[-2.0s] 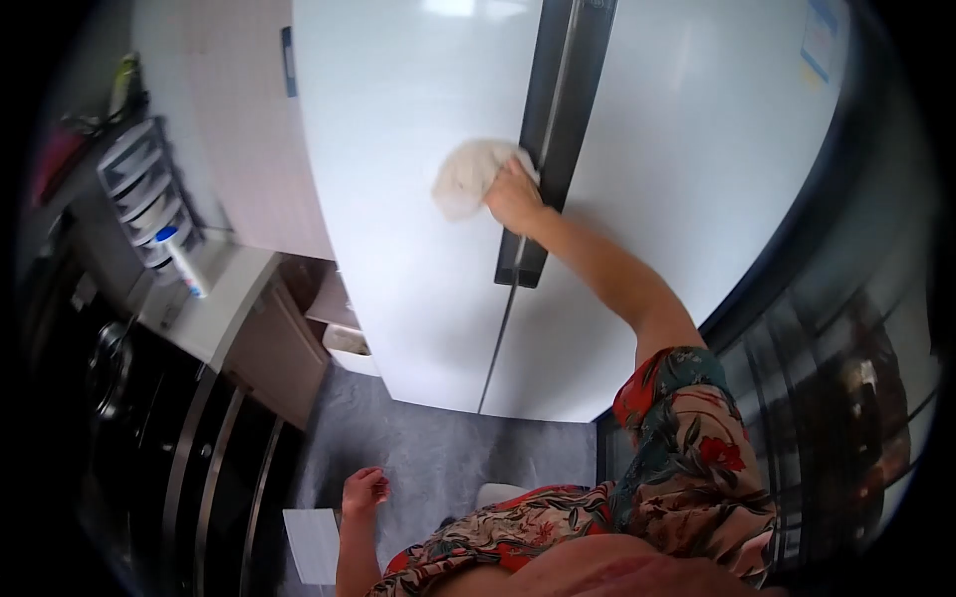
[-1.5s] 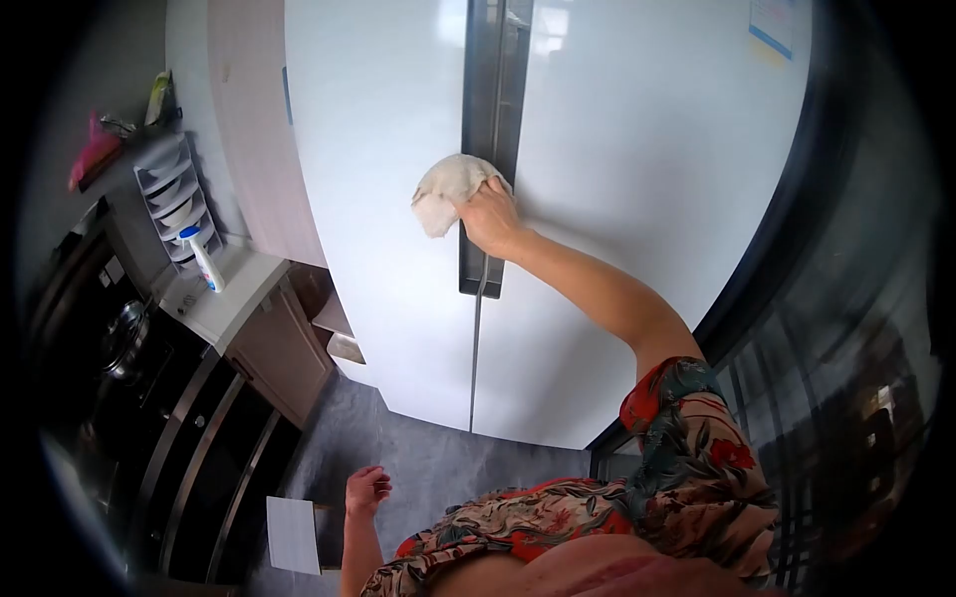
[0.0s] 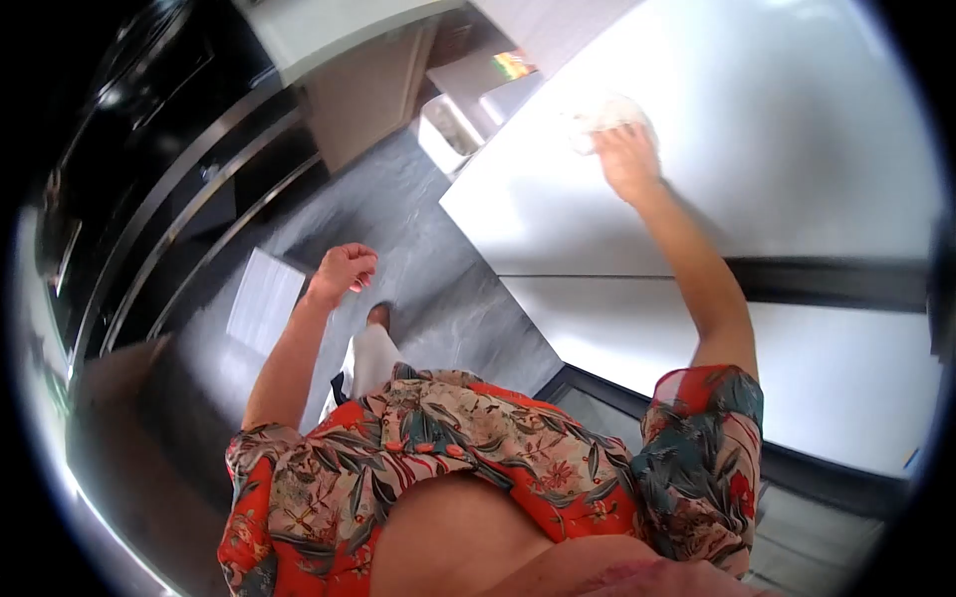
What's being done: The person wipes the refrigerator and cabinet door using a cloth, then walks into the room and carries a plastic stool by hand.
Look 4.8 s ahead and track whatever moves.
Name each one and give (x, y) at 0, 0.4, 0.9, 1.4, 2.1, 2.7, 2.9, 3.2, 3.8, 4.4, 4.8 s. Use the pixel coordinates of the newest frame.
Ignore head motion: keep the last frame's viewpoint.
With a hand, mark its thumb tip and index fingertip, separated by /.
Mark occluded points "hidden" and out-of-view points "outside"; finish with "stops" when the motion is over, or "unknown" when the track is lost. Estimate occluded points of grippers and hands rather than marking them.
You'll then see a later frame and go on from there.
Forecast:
beige cleaning cloth: (609, 121) (815, 45) (525, 153) outside hidden hidden hidden hidden hidden hidden hidden
left hand: (368, 259)/(371, 260) (352, 278)/(354, 279) (317, 318)/(320, 318) (332, 361)/(339, 364) (320, 536)/(319, 534) unknown
right hand: (610, 143)/(605, 136) (815, 52)/(814, 22) (539, 140)/(522, 131) outside (358, 212)/(353, 202) unknown

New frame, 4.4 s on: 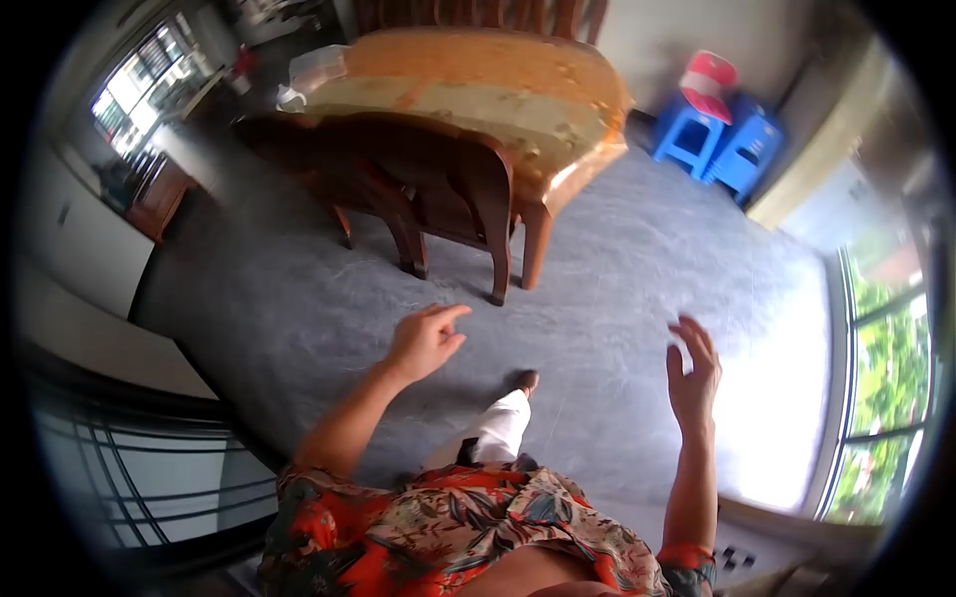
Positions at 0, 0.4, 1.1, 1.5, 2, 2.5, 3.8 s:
left hand: (461, 338)/(467, 312) (656, 204)/(663, 192) (664, 125)/(663, 122) (664, 85)/(662, 84) (666, 85)/(662, 85) (659, 81)/(655, 81) unknown
right hand: (677, 349)/(675, 329) (723, 366)/(723, 358) (751, 164)/(748, 161) (742, 118)/(740, 116) (721, 51)/(718, 44) (704, 51)/(707, 52) unknown

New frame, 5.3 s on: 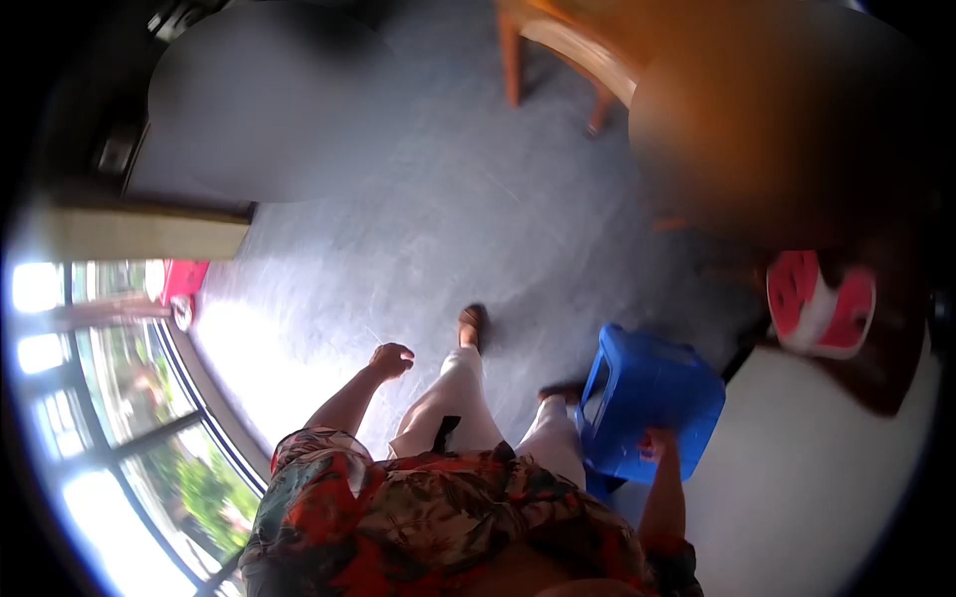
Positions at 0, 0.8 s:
blue plastic stool: (650, 404) (445, 93)
left hand: (410, 365)/(412, 358) (311, 264)/(314, 263)
right hand: (645, 428)/(644, 433) (427, 70)/(438, 75)

